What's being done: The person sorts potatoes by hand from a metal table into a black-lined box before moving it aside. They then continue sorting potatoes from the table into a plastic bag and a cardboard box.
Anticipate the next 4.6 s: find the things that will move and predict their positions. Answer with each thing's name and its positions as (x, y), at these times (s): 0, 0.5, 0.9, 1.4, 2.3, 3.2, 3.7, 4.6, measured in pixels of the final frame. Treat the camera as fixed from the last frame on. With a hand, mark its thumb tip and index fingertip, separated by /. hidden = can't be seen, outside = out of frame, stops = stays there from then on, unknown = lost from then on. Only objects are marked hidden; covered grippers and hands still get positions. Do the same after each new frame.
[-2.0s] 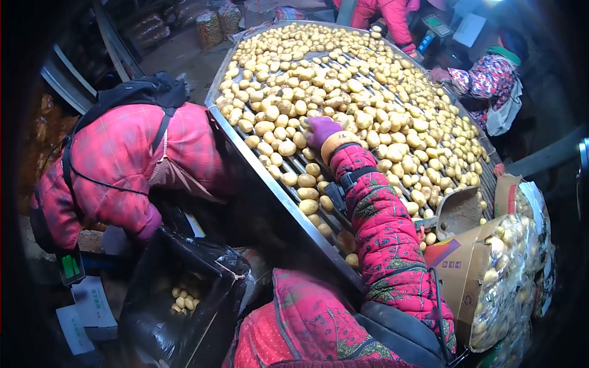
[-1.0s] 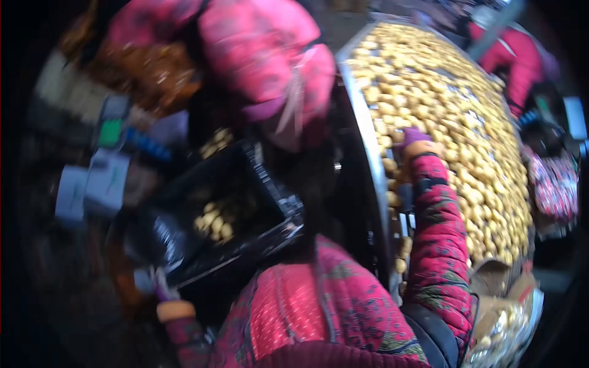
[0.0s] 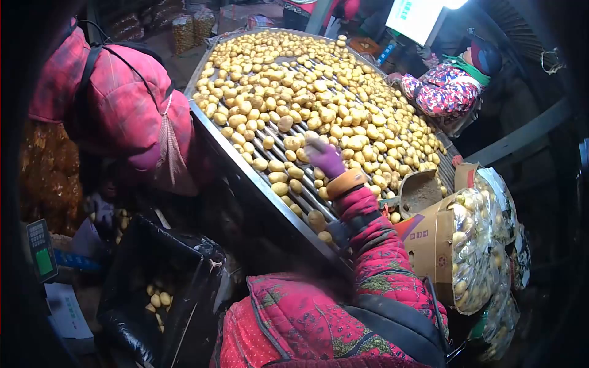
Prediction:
black-lined box: (166, 294) (166, 299) (158, 294) (150, 304) (153, 303) (155, 304) (157, 300) (161, 296)
left hand: (146, 349)/(132, 346) (148, 345)/(134, 342) (152, 366)/(140, 361) (152, 362)/(137, 357) (144, 352)/(140, 356) (149, 355)/(138, 355) (151, 349)/(141, 349) (147, 341)/(141, 343)
right hand: (305, 155)/(303, 144) (309, 139)/(310, 130) (289, 144)/(287, 125) (184, 257)/(178, 238) (196, 258)/(188, 244) (196, 261)/(187, 247) (194, 264)/(183, 250) (195, 261)/(189, 246)

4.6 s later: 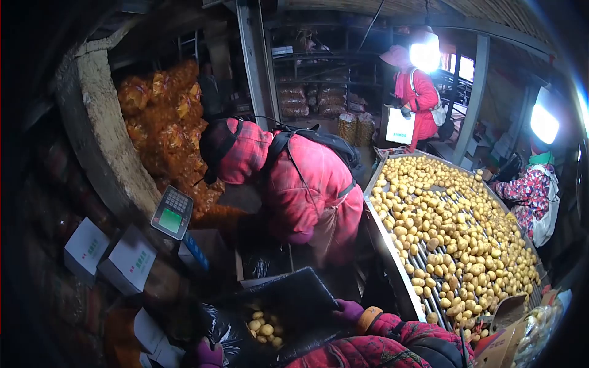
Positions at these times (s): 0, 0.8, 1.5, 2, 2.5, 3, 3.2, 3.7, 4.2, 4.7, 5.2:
left hand: (210, 339)/(204, 336) (214, 341)/(203, 336) (219, 345)/(209, 342) (218, 348)/(204, 340) (216, 345)/(205, 339) (217, 343)/(204, 338) (217, 344)/(202, 338) (218, 349)/(203, 340) (220, 347)/(204, 337) (221, 348)/(205, 343) (223, 350)/(206, 343)

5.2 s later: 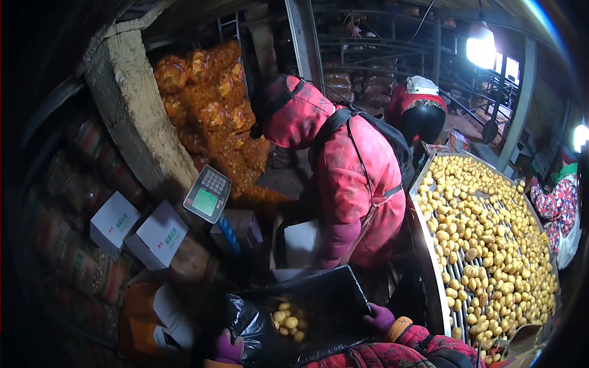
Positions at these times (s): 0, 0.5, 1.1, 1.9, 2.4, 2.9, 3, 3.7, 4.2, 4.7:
black-lined box: (296, 317) (296, 316) (299, 317) (287, 320) (286, 292) (299, 243) (298, 242) (297, 271) (296, 269) (297, 256)
left hand: (244, 340)/(227, 331) (242, 339)/(229, 334) (242, 339)/(229, 332) (233, 334)/(219, 333) (217, 288)/(213, 279) (239, 240)/(229, 232) (245, 240)/(236, 234) (254, 270)/(249, 270) (252, 273)/(244, 273) (277, 277)/(272, 280)
right hand: (362, 319)/(362, 305) (363, 319)/(362, 304) (363, 318)/(363, 303) (365, 315)/(365, 302) (365, 281)/(360, 274) (358, 230)/(356, 225) (356, 230)/(353, 224) (333, 252)/(336, 246) (322, 266)/(321, 270) (309, 264)/(321, 259)

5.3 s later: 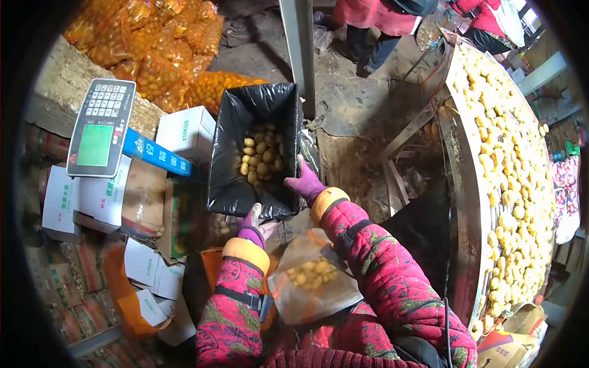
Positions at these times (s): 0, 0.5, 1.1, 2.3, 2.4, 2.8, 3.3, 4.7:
black-lined box: (256, 152) (267, 145) stops
metal scoop: (520, 318) (520, 318) (520, 318) (520, 318) (520, 318) (522, 316) (549, 310) hidden
left hand: (256, 204)/(256, 208) (271, 287)/(275, 275) (339, 297)/(347, 290) (483, 317)/(491, 313) (482, 318)/(489, 315) (480, 321)/(483, 317) (481, 322)/(484, 318) (515, 244)/(523, 238)
right hand: (284, 180)/(300, 155) (365, 224)/(370, 205) (469, 318)/(488, 302) (494, 332)/(503, 324) (501, 323)/(512, 318) (500, 307)/(508, 303) (525, 332)/(527, 327) (494, 296)/(504, 283)

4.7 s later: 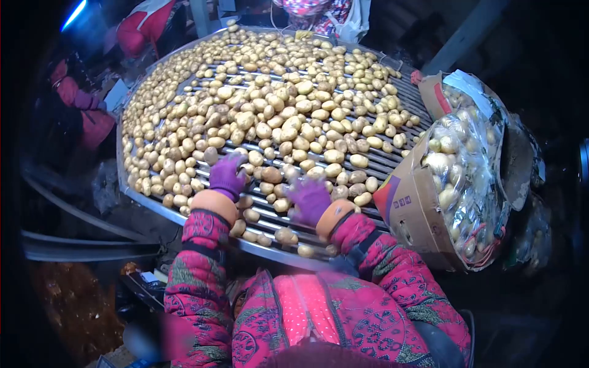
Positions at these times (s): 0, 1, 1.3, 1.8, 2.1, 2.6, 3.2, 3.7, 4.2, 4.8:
round yellow potato: hidden (226, 199) (238, 204) (238, 218) (246, 229) (238, 246) (237, 268) (157, 332) hidden hidden
round yellow potato: hidden hidden hidden (284, 152) (266, 180) (241, 226) (235, 245) (146, 326) hidden hidden
oval yellow potato: hidden hidden hidden hidden (278, 164) (241, 209) (248, 236) (149, 318) hidden hidden
left hand: (245, 170)/(245, 156) (218, 183)/(229, 183) (231, 183)/(242, 191) (218, 201)/(239, 196) (240, 209)/(254, 193) (226, 222)/(245, 204) (221, 236)/(242, 229) (137, 328)/(140, 321) (144, 260)/(141, 255) (201, 219)/(200, 208)
right hand: (292, 213)/(289, 191) (263, 177)/(258, 165) (295, 146)/(301, 132) (285, 161)/(292, 144) (286, 157)/(261, 165) (242, 235)/(232, 196) (249, 248)/(241, 220) (273, 247)/(264, 237) (292, 148)/(294, 131) (284, 144)/(290, 125)

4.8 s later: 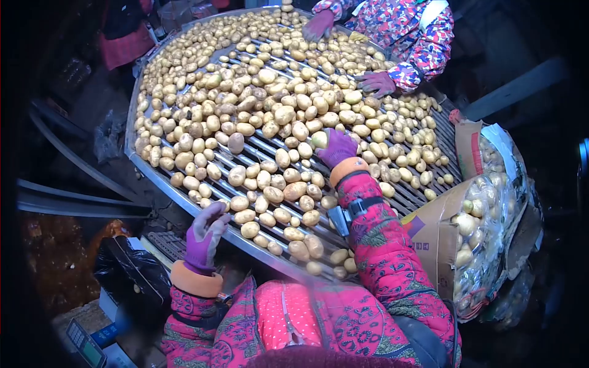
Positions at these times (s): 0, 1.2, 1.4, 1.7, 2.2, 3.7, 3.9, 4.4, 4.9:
long yellow potato: (320, 140) (220, 252) (225, 244) (197, 266) (180, 303) hidden hidden hidden hidden
small yellow potato: hidden hidden hidden hidden hidden (335, 253) (331, 253) (314, 237) (287, 244)
left hand: (219, 220)/(217, 205) (204, 231)/(226, 218) (209, 226)/(233, 213) (194, 263)/(193, 242) (163, 291)/(177, 284) (297, 241)/(298, 226) (302, 242)/(304, 232) (308, 231)/(317, 226) (301, 240)/(306, 231)
right hand: (319, 152)/(330, 133) (359, 260)/(376, 236) (358, 265)/(375, 237) (334, 242)/(346, 213) (318, 230)/(323, 202) (339, 262)/(341, 243) (334, 263)/(336, 242) (325, 244)/(329, 220) (321, 235)/(319, 219)

